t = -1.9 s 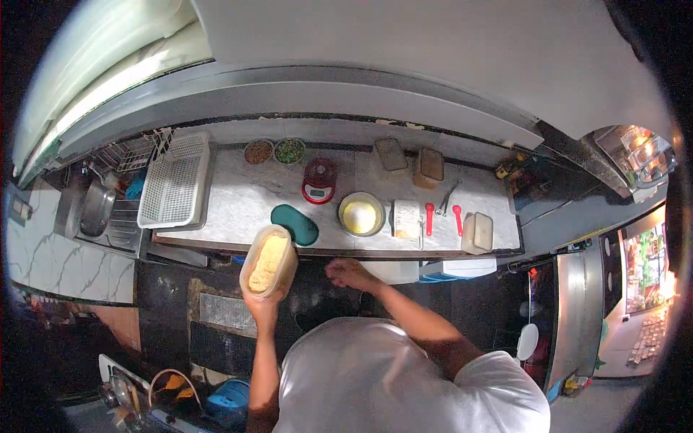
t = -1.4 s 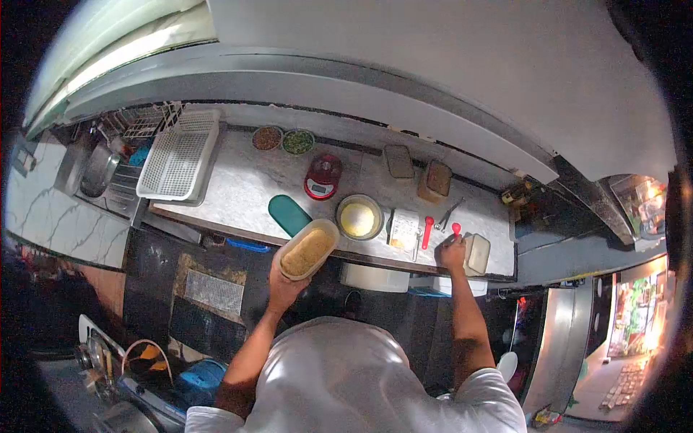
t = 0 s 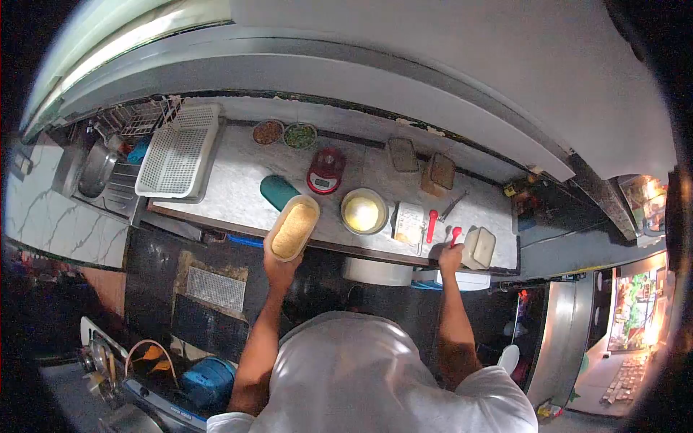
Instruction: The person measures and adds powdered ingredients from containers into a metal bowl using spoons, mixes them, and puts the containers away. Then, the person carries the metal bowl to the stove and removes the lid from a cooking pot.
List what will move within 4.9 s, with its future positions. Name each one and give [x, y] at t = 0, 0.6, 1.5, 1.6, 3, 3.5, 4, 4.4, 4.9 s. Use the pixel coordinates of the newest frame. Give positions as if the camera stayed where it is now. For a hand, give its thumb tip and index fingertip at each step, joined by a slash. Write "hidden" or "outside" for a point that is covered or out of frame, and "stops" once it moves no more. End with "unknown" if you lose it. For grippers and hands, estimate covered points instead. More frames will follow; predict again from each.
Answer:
oval plastic container of yellow powder: [293, 228] [299, 232] [300, 229] [300, 228] [305, 226] [301, 228] [302, 226] [305, 225] [308, 226]
larger red measuring spoon: [455, 236] [315, 211] [376, 210] [433, 222] [445, 241] stops
metal spoon: [422, 233] [422, 233] [422, 233] [416, 232] [324, 215] [305, 226] [303, 228] [335, 210] [377, 214]
left hand: [300, 249]/[277, 228] [309, 249]/[286, 227] [309, 249]/[285, 227] [308, 249]/[285, 226] [309, 246]/[286, 223] [306, 249]/[283, 223] [306, 249]/[283, 224] [309, 249]/[285, 223] [314, 247]/[292, 221]
right hand: [448, 240]/[453, 243] [322, 221]/[323, 217] [387, 226]/[386, 218] [435, 234]/[436, 230] [339, 220]/[340, 218] [305, 221]/[310, 220] [312, 221]/[313, 227] [349, 209]/[345, 215] [390, 228]/[388, 215]

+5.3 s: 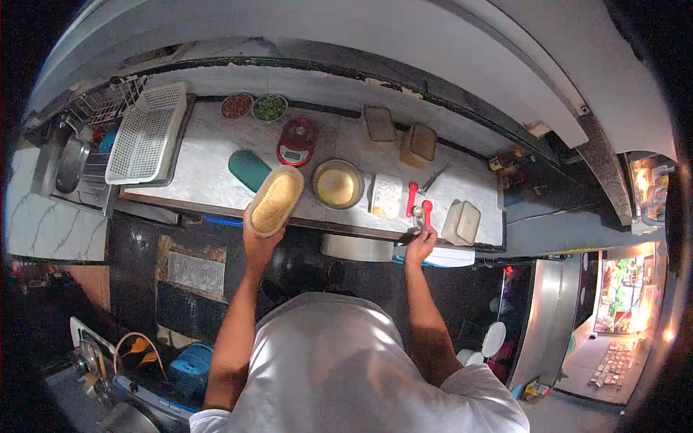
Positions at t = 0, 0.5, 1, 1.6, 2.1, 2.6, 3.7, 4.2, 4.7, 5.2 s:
smaller red measuring spoon: [412, 198] [412, 198] [411, 197] [298, 186] [275, 207] [298, 192] [418, 204] [413, 204] stops
metal spoon: [418, 218] [403, 214] hidden hidden hidden hidden hidden hidden hidden hidden
left hand: [285, 225]/[262, 199] [284, 227]/[261, 201] [283, 226]/[262, 201] [280, 224]/[257, 198] [282, 223]/[255, 198] [278, 226]/[254, 198] [282, 224]/[259, 197] [282, 225]/[259, 198] [248, 214]/[233, 197] [245, 191]/[251, 153]
right hand: [427, 227]/[426, 221] [403, 222]/[411, 220] [407, 215]/[414, 215] [314, 191]/[315, 188] [276, 205]/[278, 202] [314, 185]/[312, 190] [428, 208]/[428, 212] [422, 212]/[427, 210] [366, 223]/[366, 218] [270, 231]/[285, 204]

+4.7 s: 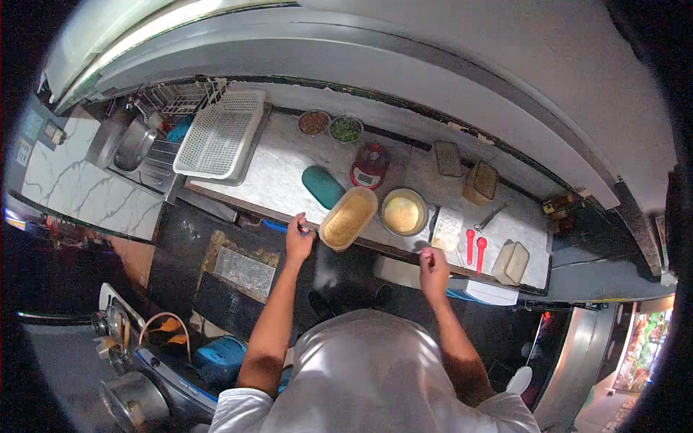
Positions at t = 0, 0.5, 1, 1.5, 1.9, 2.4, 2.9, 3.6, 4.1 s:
oval plastic container of yellow powder: [349, 219] [349, 219] [351, 219] [347, 218] [347, 218] [347, 218] [348, 216] [348, 215] [362, 226]
green oval lid: [323, 186] [322, 195] [347, 194] [295, 195] [293, 213] stops
left hand: [318, 227]/[305, 209] [317, 206]/[328, 171] [340, 210]/[333, 193] [308, 196]/[294, 188] [294, 203]/[279, 196] [323, 248]/[301, 213] [355, 237]/[334, 214] [352, 238]/[335, 215] [363, 244]/[345, 221]
right hand: [429, 252]/[429, 248] [342, 247]/[359, 225] [349, 247]/[365, 218] [464, 250]/[465, 249] [479, 254]/[480, 255] [479, 253]/[482, 252] [476, 247]/[482, 248] [459, 253]/[467, 251] [381, 227]/[384, 223]

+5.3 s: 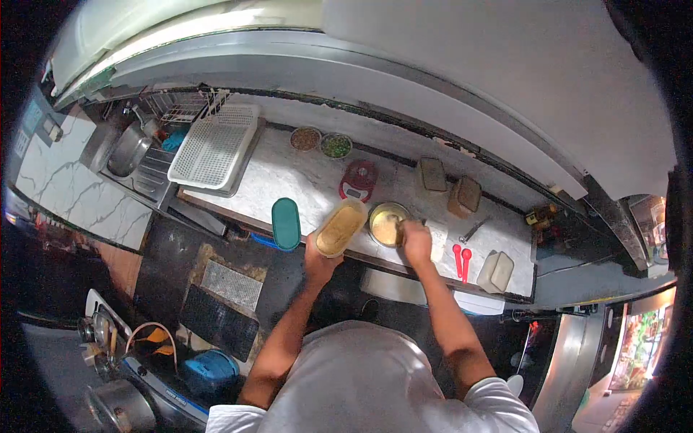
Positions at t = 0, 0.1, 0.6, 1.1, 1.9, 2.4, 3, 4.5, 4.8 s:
green oval lid: [286, 223] [286, 223] [286, 223] [286, 223] [286, 223] [286, 223] [286, 222] [348, 217] [344, 218]
smaller red measuring spoon: [458, 259] [458, 259] [458, 259] [460, 254] [334, 238] [361, 223] [407, 216] [469, 250] [462, 256]
metal spoon: [395, 221] [400, 221] [448, 257] stops
left hand: [342, 249]/[325, 227] [342, 248]/[325, 227] [346, 247]/[329, 226] [347, 248]/[330, 226] [342, 247]/[322, 227] [338, 252]/[319, 225] [287, 233]/[275, 236] [355, 243]/[361, 219] [351, 243]/[356, 221]
right hand: [407, 226]/[405, 222] [411, 232]/[409, 226] [453, 262]/[454, 263] [463, 260]/[465, 259] [337, 235]/[338, 231] [371, 217]/[373, 222] [411, 225]/[412, 220] [470, 256]/[475, 249] [457, 258]/[468, 252]

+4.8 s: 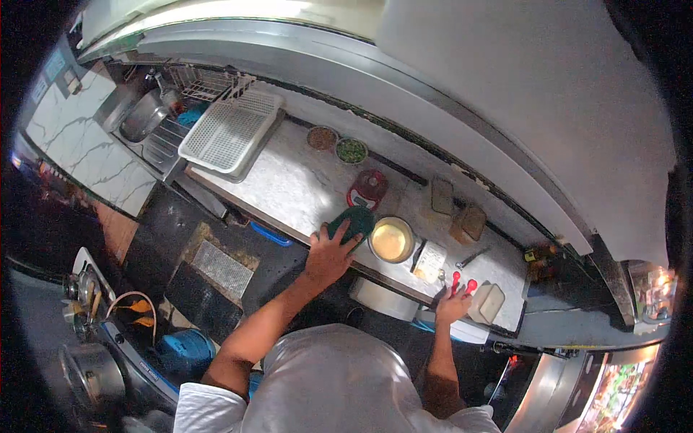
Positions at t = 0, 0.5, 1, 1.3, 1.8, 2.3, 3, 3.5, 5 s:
oval plastic container of yellow powder: [349, 232] [339, 242] [202, 151] [156, 83] [198, 41] [216, 52] [216, 52] hidden hidden
green oval lid: [349, 226] [332, 238] [184, 150] [137, 80] hidden hidden hidden hidden hidden
rectangular container of orange-brown powder: [468, 224] [468, 224] [468, 224] [468, 224] [468, 224] [468, 224] [468, 224] [469, 227] [352, 292]
translucent rectangular lid: [473, 222] [473, 222] [473, 222] [473, 222] [473, 222] [473, 222] [473, 222] [473, 222] [360, 295]
left hand: [351, 253]/[361, 233] [328, 260]/[327, 232] [193, 181]/[157, 179] [148, 94]/[114, 99] [201, 28]/[173, 18] [212, 121]/[189, 111] [240, 265]/[239, 259] [317, 296]/[317, 285] [341, 258]/[362, 269]
right hand: [452, 284]/[464, 280] [340, 207]/[345, 195] [347, 249]/[353, 240] [363, 306]/[367, 299] [356, 324]/[358, 319] [358, 329]/[360, 324] [357, 343]/[358, 338] [457, 240]/[471, 234] [363, 245]/[366, 247]

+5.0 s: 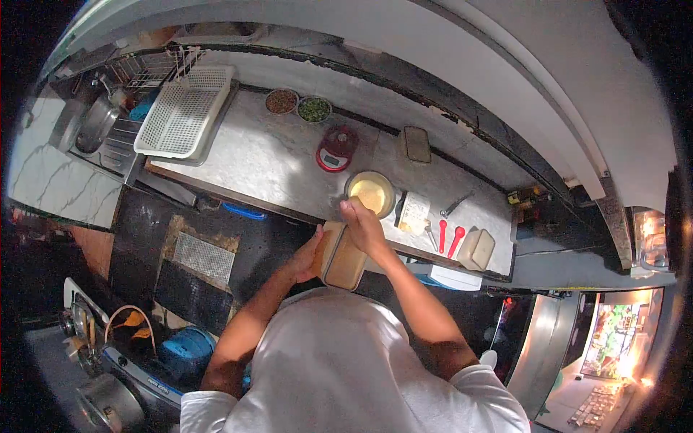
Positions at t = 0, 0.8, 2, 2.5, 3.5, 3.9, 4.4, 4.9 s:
metal spoon: [430, 232] [430, 232] [430, 232] [411, 232] [368, 234] [384, 196] [349, 232] [344, 241]
rectangular container of orange-brown powder: [338, 257] [331, 258] [294, 228] [342, 233] [349, 228] [334, 218] [337, 227] [335, 227]
translucent rectangular lid: [346, 260] [345, 246] [318, 196] stops
left hand: [320, 223]/[345, 232] [298, 230]/[318, 234] [268, 213]/[302, 208] [328, 208]/[356, 213] [335, 204]/[361, 212] [315, 198]/[346, 206] [320, 203]/[348, 211] [321, 203]/[347, 214]
right hand: [341, 206]/[345, 208] [300, 261]/[305, 246] [438, 233]/[445, 229] [440, 237]/[440, 236] [391, 235]/[385, 235] [402, 207]/[401, 200] [357, 238]/[356, 228] [363, 241]/[358, 241]

